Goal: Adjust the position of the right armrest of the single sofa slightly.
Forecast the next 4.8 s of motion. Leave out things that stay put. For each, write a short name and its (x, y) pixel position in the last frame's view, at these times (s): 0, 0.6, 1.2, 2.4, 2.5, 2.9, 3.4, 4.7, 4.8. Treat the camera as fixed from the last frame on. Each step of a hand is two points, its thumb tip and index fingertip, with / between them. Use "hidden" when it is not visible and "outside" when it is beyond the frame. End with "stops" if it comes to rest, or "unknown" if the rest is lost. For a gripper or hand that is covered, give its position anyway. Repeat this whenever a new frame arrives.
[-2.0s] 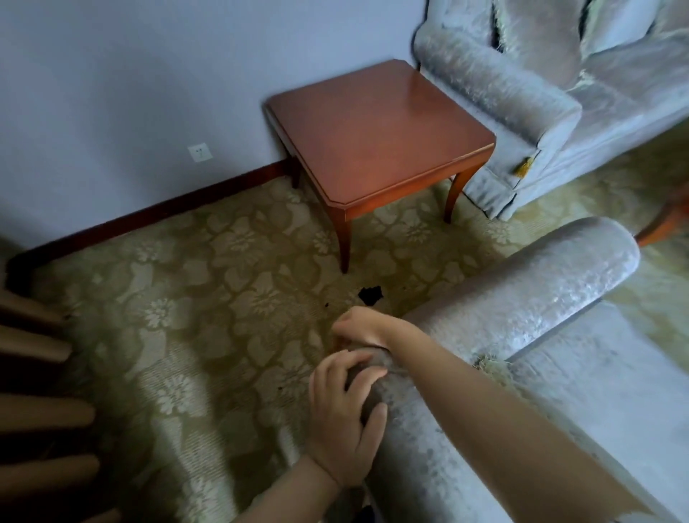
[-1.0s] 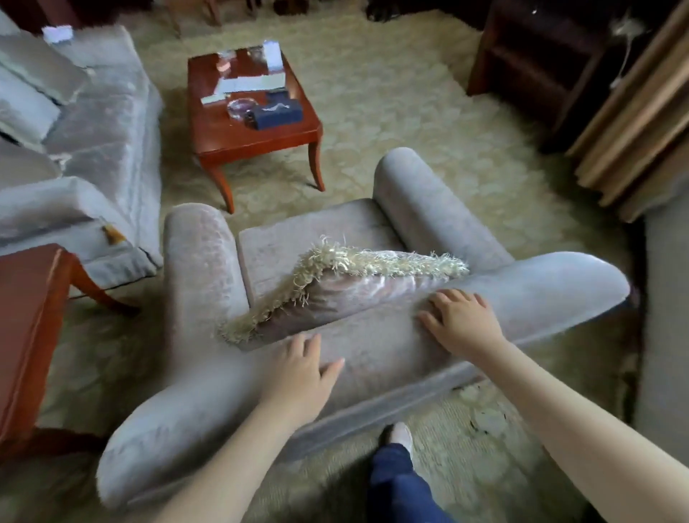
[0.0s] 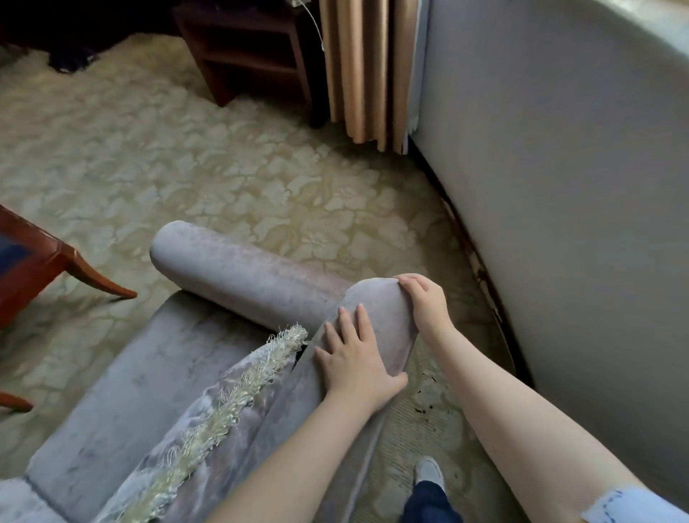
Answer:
grey velvet armchair: (226, 410) (264, 369) (259, 379) (236, 448) (236, 448) (236, 448) (236, 448) (239, 496) (241, 497)
left hand: (407, 369)/(356, 303) (372, 280)/(385, 288) (366, 275)/(375, 289) (326, 396)/(315, 393) (328, 395)/(312, 391) (313, 395)/(292, 444) (354, 330)/(403, 356) (400, 274)/(388, 275) (396, 271)/(378, 272)
right hand: (400, 280)/(390, 282) (415, 298)/(400, 294) (407, 280)/(396, 293) (302, 337)/(296, 342) (312, 356)/(311, 358) (337, 341)/(308, 359) (315, 337)/(291, 369) (386, 351)/(351, 365) (382, 348)/(347, 363)

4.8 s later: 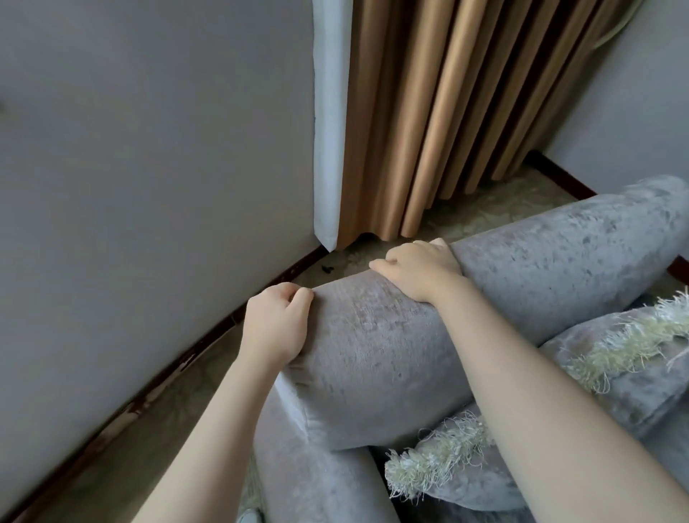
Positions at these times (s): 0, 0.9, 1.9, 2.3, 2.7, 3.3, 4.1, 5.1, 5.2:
grey velvet armchair: (506, 367) (441, 381) (448, 411) (444, 408) (450, 420) (444, 475) (507, 462) stops
left hand: (301, 285)/(311, 306) (262, 372)/(270, 373) (223, 459)/(241, 458) (226, 448)/(244, 435) (209, 518)/(230, 507) (191, 494)/(216, 487) (248, 455)/(242, 424) (458, 211)/(459, 203) (493, 193)/(493, 186)
right hand: (372, 255)/(400, 281) (265, 283)/(295, 298) (195, 398)/(236, 395) (206, 384)/(238, 378) (170, 475)/(213, 455) (154, 498)/(203, 484) (384, 297)/(449, 284) (445, 294)/(487, 329) (480, 270)/(536, 293)

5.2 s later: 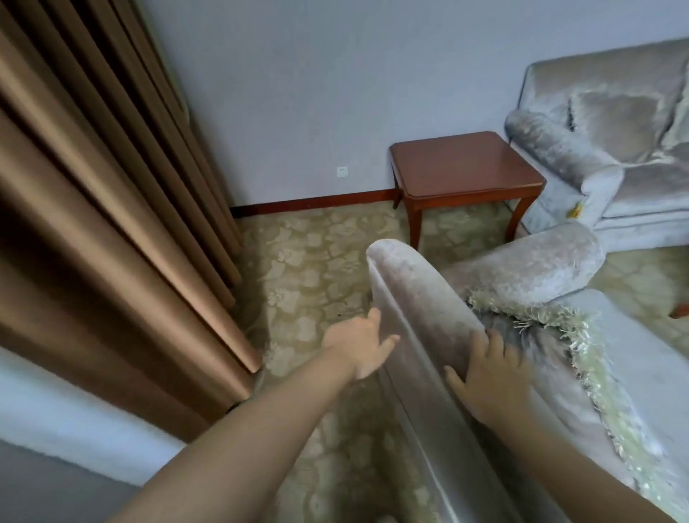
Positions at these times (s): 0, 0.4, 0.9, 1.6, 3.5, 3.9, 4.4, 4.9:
grey velvet armchair: (527, 399) (527, 399) (527, 399) (527, 399) (494, 385) (519, 392) (526, 413) (519, 387)
left hand: (396, 331)/(372, 319) (365, 246)/(354, 235) (392, 222)/(393, 218) (457, 220)/(474, 223) (505, 266)/(516, 274) (385, 263)/(385, 276) (373, 273)/(380, 289) (393, 238)/(404, 244)
right hand: (447, 375)/(481, 344) (379, 243)/(403, 227) (387, 236)/(404, 242) (404, 241)/(422, 251) (418, 265)/(370, 280) (381, 268)/(370, 280) (373, 265)/(369, 279) (388, 233)/(386, 244)

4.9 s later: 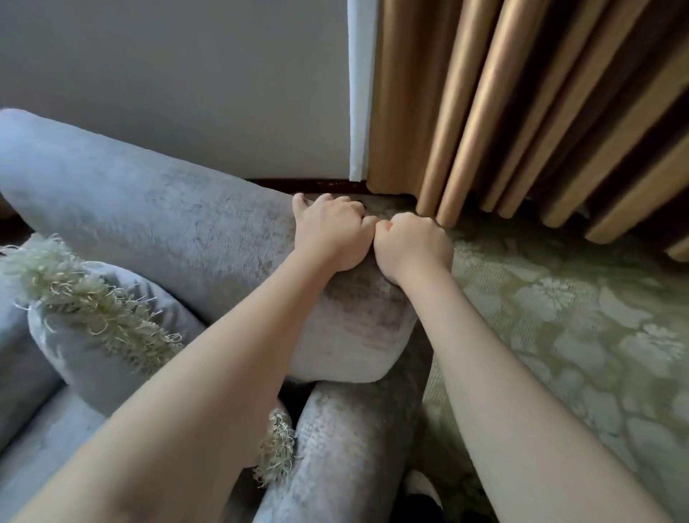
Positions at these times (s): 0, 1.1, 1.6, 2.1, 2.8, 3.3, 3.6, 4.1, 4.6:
grey velvet armchair: (178, 324) (192, 350) (204, 349) (195, 356) (197, 341) (204, 371) (195, 369) (171, 422) (171, 422)
left hand: (369, 211)/(355, 235) (399, 271)/(385, 294) (399, 270)/(385, 292) (401, 268)/(385, 286) (489, 323)/(462, 325) (544, 436)/(506, 418) (537, 425)/(502, 419) (271, 248)/(209, 223) (282, 235)/(163, 266)
right hand: (389, 215)/(391, 234) (432, 279)/(430, 299) (430, 277)/(430, 306) (464, 293)/(439, 301) (439, 371)/(429, 376) (461, 433)/(451, 429) (455, 426)/(445, 433) (316, 277)/(326, 267) (314, 310)/(314, 274)

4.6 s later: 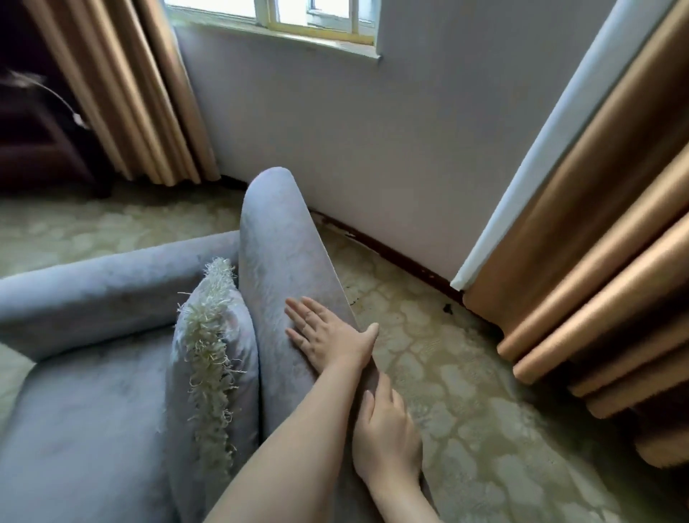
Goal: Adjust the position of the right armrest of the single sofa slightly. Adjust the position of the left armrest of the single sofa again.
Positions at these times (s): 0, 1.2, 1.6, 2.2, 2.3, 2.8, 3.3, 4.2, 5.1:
grey velvet armchair: (221, 377) (221, 377) (221, 377) (221, 377) (221, 377) (221, 377) (221, 377) (252, 387) (255, 346)
left hand: (375, 321)/(298, 298) (349, 305)/(295, 285) (289, 208)/(258, 223) (289, 220)/(266, 242) (289, 219)/(267, 240) (272, 209)/(285, 246) (268, 192)/(302, 201) (282, 223)/(285, 231) (271, 219)/(262, 224)
right hand: (366, 388)/(380, 362) (300, 196)/(281, 180) (290, 185)/(263, 179) (224, 171)/(197, 172) (209, 170)/(181, 173) (205, 179)/(187, 190) (207, 164)/(206, 177) (288, 169)/(294, 185) (267, 160)/(267, 175)

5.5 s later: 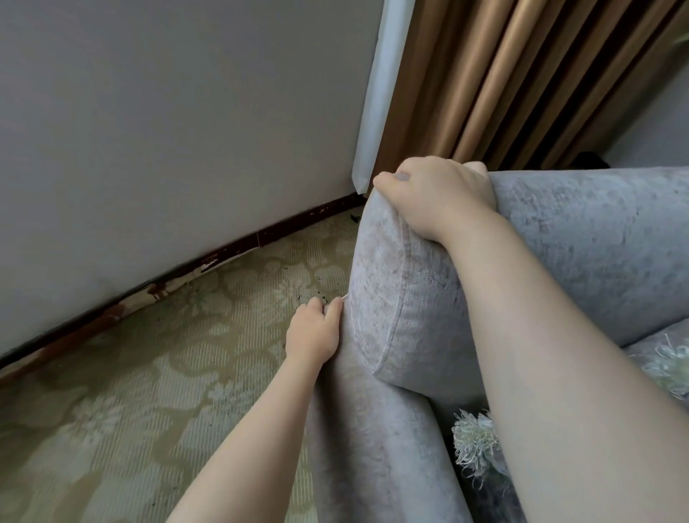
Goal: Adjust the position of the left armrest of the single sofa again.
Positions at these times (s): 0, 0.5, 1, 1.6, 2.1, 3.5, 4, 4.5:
grey velvet armchair: (544, 356) (550, 378) (586, 460) stops
left hand: (334, 297)/(327, 321) (306, 240)/(312, 266) (399, 191)/(375, 226) (493, 136)/(493, 142) (665, 169)/outside outside outside outside
right hand: (386, 165)/(395, 192) (359, 177)/(367, 208) (460, 152)/(495, 138) (542, 178)/(646, 194) (540, 182)/(605, 215) outside outside outside

